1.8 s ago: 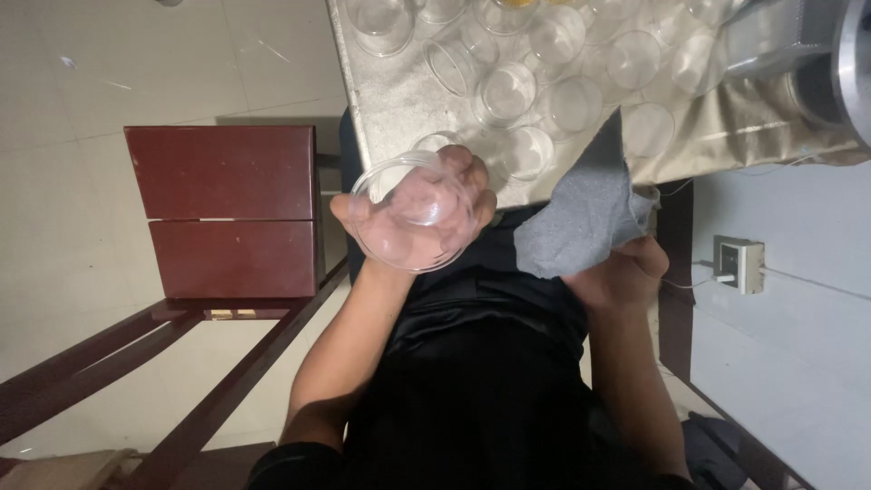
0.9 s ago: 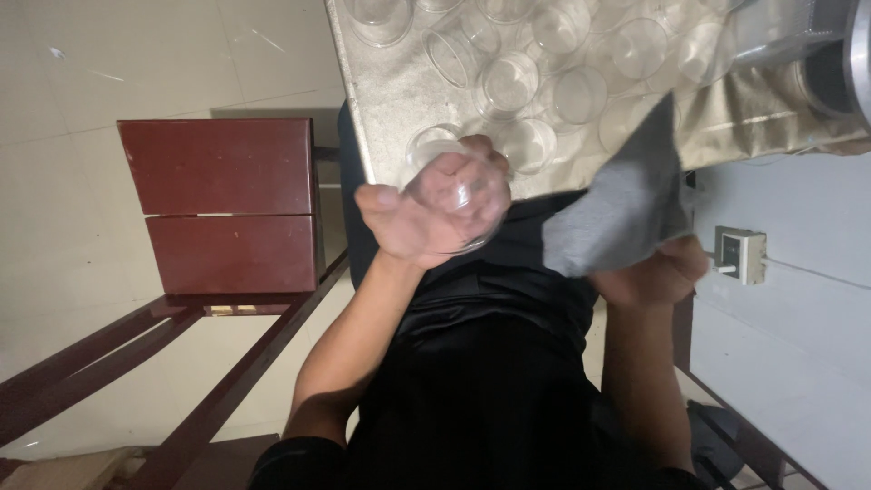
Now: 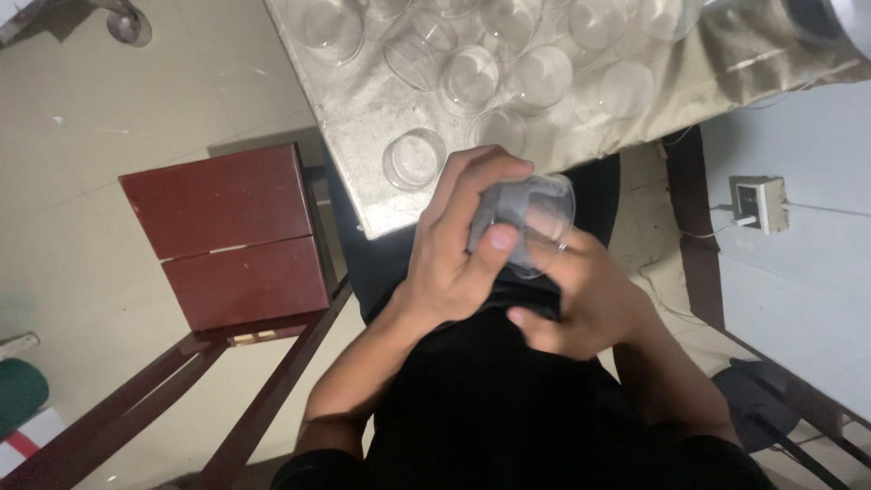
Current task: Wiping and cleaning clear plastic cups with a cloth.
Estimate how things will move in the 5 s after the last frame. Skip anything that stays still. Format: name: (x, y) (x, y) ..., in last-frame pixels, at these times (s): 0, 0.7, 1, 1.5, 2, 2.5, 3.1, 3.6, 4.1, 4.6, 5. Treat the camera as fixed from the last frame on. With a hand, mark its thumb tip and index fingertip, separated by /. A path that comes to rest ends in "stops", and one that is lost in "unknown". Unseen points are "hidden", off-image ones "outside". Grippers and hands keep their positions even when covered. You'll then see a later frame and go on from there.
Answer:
gray cloth: (514, 225) (525, 261) (565, 220) (570, 227) (581, 233) (587, 222) (586, 212) (590, 209) (600, 252) (642, 261) (655, 220)
clear plastic cup: (521, 222) (462, 176) (350, 154) (416, 164) (421, 153) stops
clear plastic cup: (419, 52) (419, 52) (419, 52) (419, 52) (419, 52) (452, 76) (440, 100) (474, 118) (587, 235) (619, 260) (621, 235)
left hand: (512, 228)/(517, 165) (465, 211)/(455, 144) (378, 180)/(319, 128) (441, 180)/(418, 132) (405, 68)/(409, 70) (441, 152)/(443, 134) (424, 169)/(402, 151) (439, 167)/(430, 143) (567, 228)/(567, 225) (616, 307)/(573, 300) (630, 303)/(651, 222)
right hand: (517, 318)/(498, 238) (556, 322)/(534, 287) (615, 259)/(591, 235) (618, 265)/(593, 245) (626, 270)/(608, 225) (638, 255)/(615, 212) (630, 249)/(604, 222) (633, 246)/(615, 210) (566, 281)/(589, 244) (726, 245)/(668, 240) (732, 167)/(701, 158)

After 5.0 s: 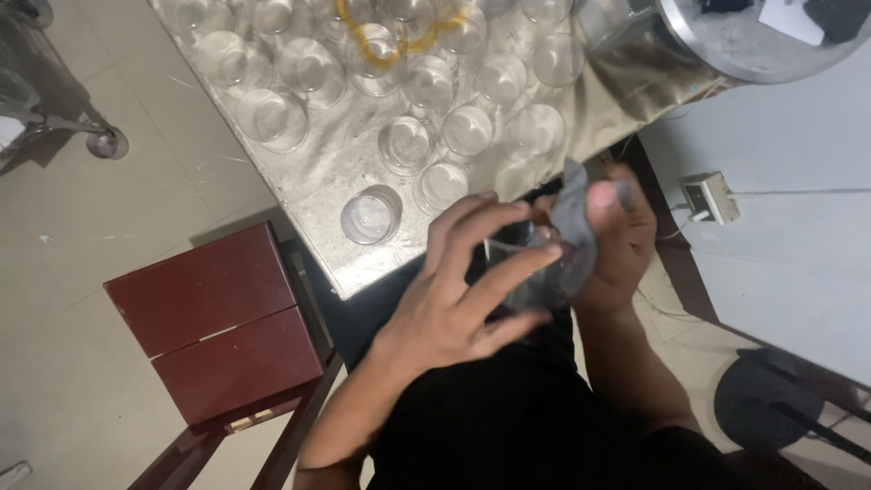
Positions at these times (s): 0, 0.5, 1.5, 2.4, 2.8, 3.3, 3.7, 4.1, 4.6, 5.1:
gray cloth: (566, 245) (589, 222) (521, 241) (546, 231) (572, 214) (590, 197) (582, 204) (551, 180) (556, 200) (590, 211)
clear plastic cup: (533, 263) (580, 235) (453, 234) (298, 231) (342, 223) stops
clear plastic cup: (407, 143) (407, 143) (407, 143) (407, 143) (407, 143) (403, 144) (368, 151) (299, 268) (336, 232) (325, 243)
left hand: (555, 320)/(548, 249) (536, 285)/(504, 175) (471, 259)/(441, 182) (344, 236)/(307, 179) (392, 231)/(364, 186) (400, 180)/(386, 118) (382, 195)/(337, 139) (253, 321)/(314, 203) (268, 277)/(353, 192) (266, 243)/(331, 195)
right hand: (610, 193)/(591, 188) (692, 189)/(611, 174) (562, 271)/(554, 234) (585, 191)/(566, 219) (619, 179)/(592, 207) (641, 172)/(584, 175) (611, 186)/(578, 177) (569, 177)/(553, 154) (566, 194)/(564, 172) (600, 223)/(659, 167)

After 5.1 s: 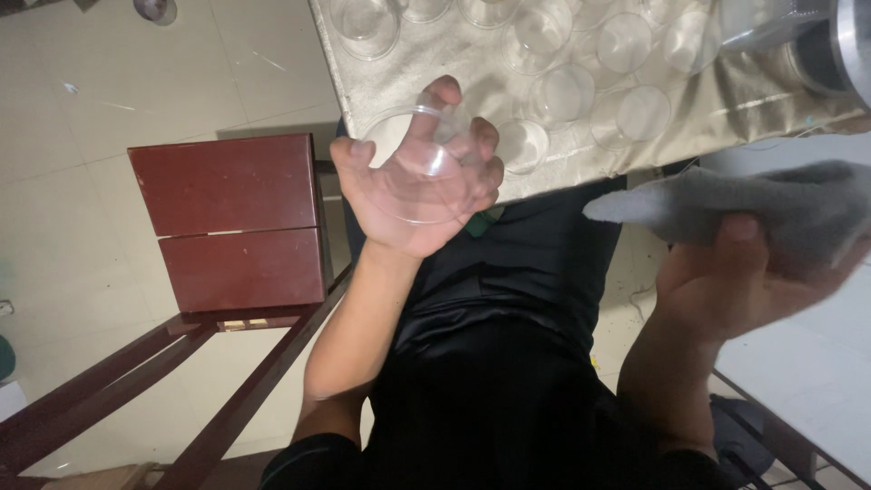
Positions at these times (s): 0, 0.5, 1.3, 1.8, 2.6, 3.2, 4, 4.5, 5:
gray cloth: (735, 207) (472, 176) (485, 244) (503, 248) (506, 231) (504, 235) (513, 220) (512, 219) (499, 210)
clear plastic cup: (422, 163) (478, 174) (509, 247) (559, 274) (483, 149) (464, 148) (478, 115) stops
clear plastic cup: (363, 20) (363, 20) (363, 20) (363, 20) (363, 20) (363, 20) outside (377, 85) (506, 196)
left hand: (357, 145)/(445, 109) (432, 134)/(493, 122) (491, 229)/(500, 207) (557, 267)/(549, 245) (482, 155)/(486, 133) (468, 164)/(468, 147) (407, 12)/outside (364, 90)/(335, 42) (456, 157)/(488, 137)
right hand: (743, 223)/(853, 177) (446, 279)/(464, 196) (517, 379)/(482, 247) (566, 295)/(512, 220) (491, 218)/(487, 229) (491, 220)/(488, 232) (514, 199)/(505, 208) (531, 230)/(528, 203) (506, 230)/(475, 195)

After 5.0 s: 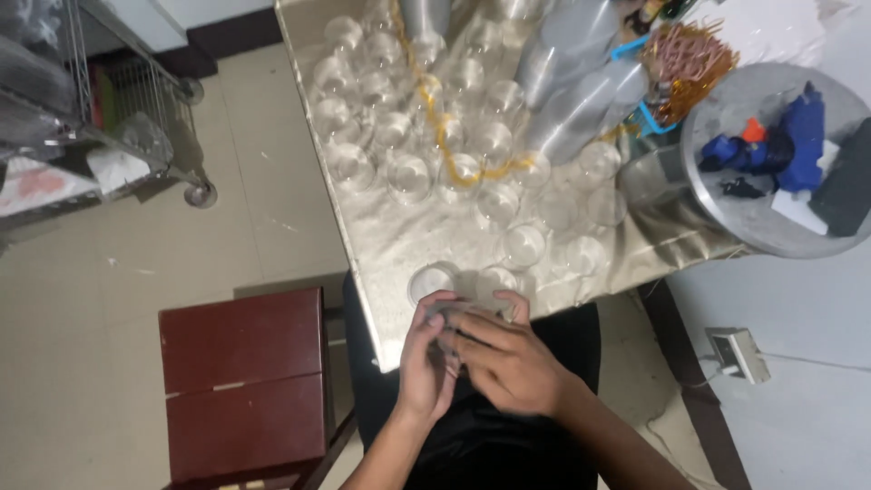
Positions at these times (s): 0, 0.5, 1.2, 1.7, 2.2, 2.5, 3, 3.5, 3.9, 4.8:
gray cloth: (463, 347) (454, 368) (490, 387) (465, 378) (464, 381) (471, 419) (495, 373) (476, 369) (491, 367) (483, 365)
clear plastic cup: (460, 333) (469, 356) (517, 381) (468, 354) (480, 353) (473, 375) (480, 354) (455, 352) (403, 294) (433, 291)
left hand: (427, 310)/(450, 294) (456, 332)/(451, 309) (519, 379)/(508, 342) (459, 386)/(457, 343) (499, 362)/(484, 337) (471, 377)/(474, 363) (451, 378)/(438, 335) (455, 387)/(442, 314) (407, 335)/(381, 281) unknown
right hand: (471, 363)/(443, 337) (481, 391)/(451, 357) (485, 397)/(478, 373) (497, 455)/(488, 428) (468, 413)/(463, 381) (481, 455)/(455, 423) (518, 459)/(483, 372) (518, 428)/(475, 367) (491, 390)/(479, 375) (478, 360)/(470, 356)

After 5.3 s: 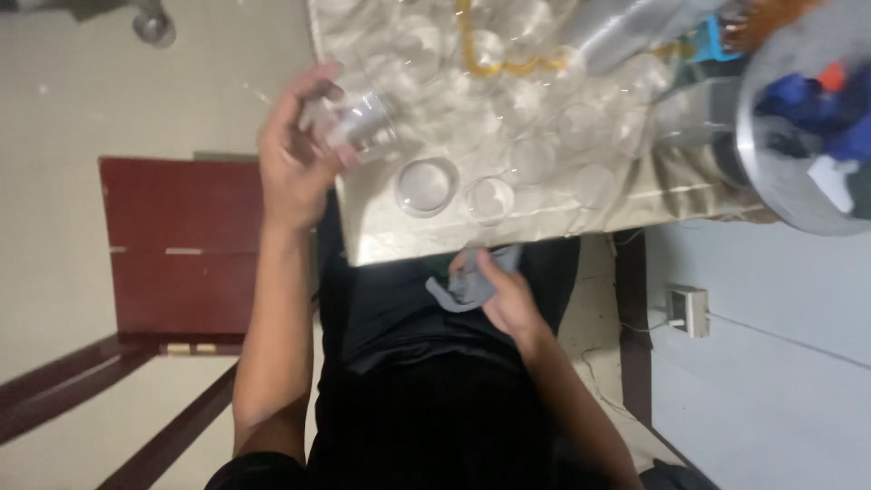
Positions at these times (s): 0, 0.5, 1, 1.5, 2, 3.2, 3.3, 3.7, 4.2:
gray cloth: (472, 279) (558, 272) (453, 267) (457, 256) (466, 255) (453, 258) (455, 252) (475, 252) (502, 263)
clear plastic cup: (354, 122) (433, 248) (440, 245) (454, 241) (472, 248) (460, 243) (467, 233) (431, 218) (439, 199)
left hand: (354, 141)/(320, 65) (383, 256)/(444, 206) (449, 234)/(453, 212) (441, 211)/(477, 197) (465, 233)/(485, 209) (458, 227)/(468, 208) (449, 231)/(465, 206) (453, 248)/(455, 211) (452, 225)/(450, 177)
right hand: (486, 250)/(462, 263) (641, 283)/(606, 266) (427, 341)/(430, 255) (424, 306)/(448, 220) (466, 272)/(459, 248) (460, 278)/(450, 249) (459, 277)/(447, 246) (474, 269)/(456, 246) (506, 273)/(494, 257)

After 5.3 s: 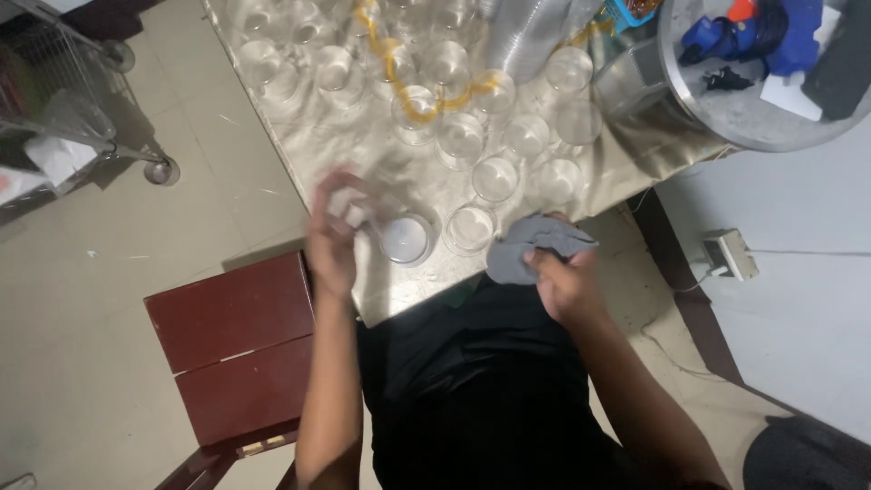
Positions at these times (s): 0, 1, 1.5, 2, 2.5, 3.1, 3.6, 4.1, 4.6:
gray cloth: (533, 248) (408, 278) (413, 293) (432, 308) (480, 290) (494, 270) (509, 260) (520, 239) (431, 286)
clear plastic cup: (357, 211) (401, 255) (390, 268) (402, 286) (395, 246) (384, 221) stops
clear plastic cup: (471, 227) (471, 227) (471, 227) (471, 227) (471, 227) (453, 227) (453, 239) (399, 239) (417, 269)
left hand: (346, 217)/(349, 175) (407, 250)/(415, 235) (409, 264)/(408, 244) (432, 297)/(425, 272) (428, 255)/(398, 216) (458, 264)/(461, 232) (475, 261)/(453, 204) (378, 251)/(393, 201) (429, 260)/(426, 244)
right hand: (536, 260)/(530, 236) (437, 316)/(416, 284) (424, 323)/(410, 293) (434, 343)/(424, 318) (476, 304)/(463, 279) (488, 277)/(478, 258) (537, 250)/(511, 238) (519, 261)/(528, 220) (459, 316)/(433, 298)

